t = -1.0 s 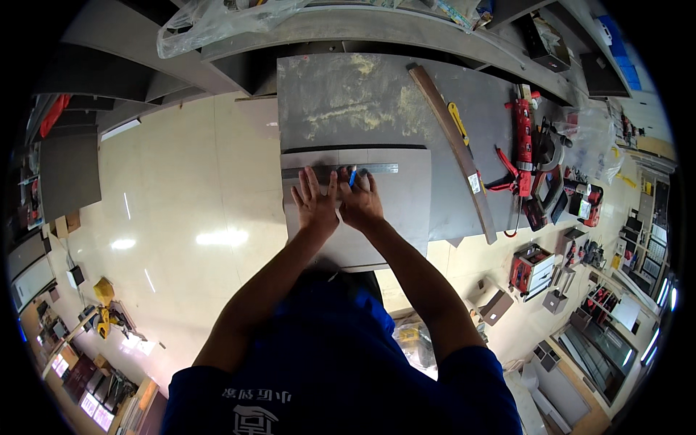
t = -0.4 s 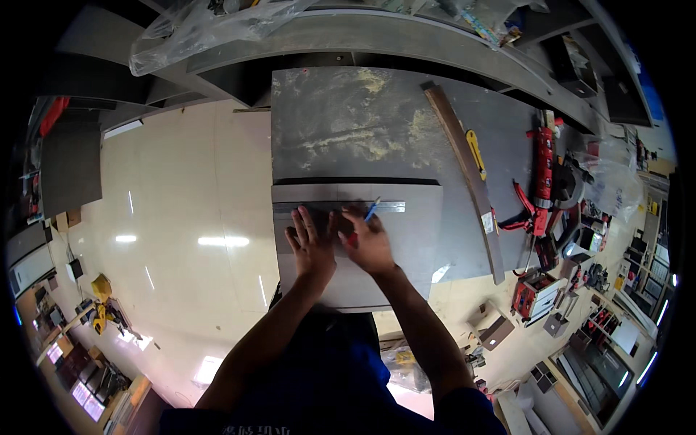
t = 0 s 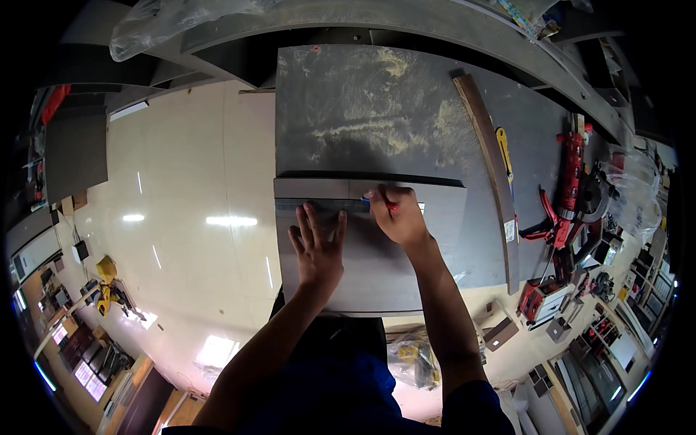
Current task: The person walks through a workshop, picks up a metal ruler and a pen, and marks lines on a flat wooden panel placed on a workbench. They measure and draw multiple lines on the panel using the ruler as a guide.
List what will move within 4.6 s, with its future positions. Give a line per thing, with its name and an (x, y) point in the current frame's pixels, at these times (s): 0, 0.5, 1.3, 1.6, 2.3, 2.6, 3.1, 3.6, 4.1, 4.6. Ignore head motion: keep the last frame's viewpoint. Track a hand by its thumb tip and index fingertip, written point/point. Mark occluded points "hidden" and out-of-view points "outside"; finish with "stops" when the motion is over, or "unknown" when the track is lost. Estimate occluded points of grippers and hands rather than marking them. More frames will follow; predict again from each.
metal ruler: (348, 204) (347, 205) (349, 205) (350, 205) (352, 205) (352, 204) (351, 206) (350, 210) (353, 225) (347, 231)
blue and red pen: (380, 203) (366, 203) (382, 217) (405, 220) (396, 210) (394, 204) (290, 196) (405, 198) (412, 215) (399, 204)
left hand: (328, 250)/(343, 211) (328, 250)/(343, 212) (329, 250)/(341, 211) (328, 249)/(341, 210) (328, 251)/(339, 210) (329, 250)/(341, 210) (350, 245)/(343, 213) (333, 252)/(344, 217) (275, 243)/(261, 216) (257, 283)/(255, 274)
right hand: (371, 193)/(377, 202) (356, 193)/(362, 196) (368, 205)/(377, 208) (390, 207)/(397, 211) (387, 207)/(385, 206) (386, 200)/(384, 203) (277, 189)/(290, 199) (382, 218)/(380, 203) (401, 239)/(403, 225) (401, 237)/(403, 229)

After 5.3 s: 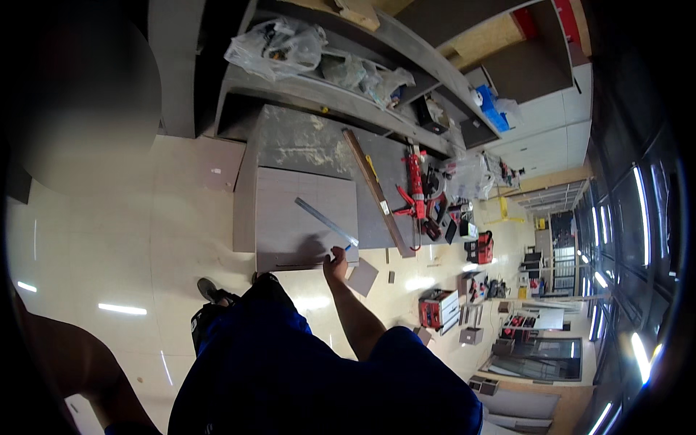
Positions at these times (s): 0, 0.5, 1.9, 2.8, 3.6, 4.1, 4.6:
metal ruler: (326, 222) (326, 222) (326, 222) (326, 222) (360, 218) (384, 211) hidden
blue and red pen: (332, 256) (336, 243) (194, 139) (326, 144) (326, 144) (326, 144) hidden
right hand: (328, 255)/(334, 248) (325, 246)/(330, 239) (259, 229)/(264, 219) (316, 234)/(326, 226) (348, 218)/(349, 214) (350, 209)/(359, 203) (224, 240)/(224, 236)

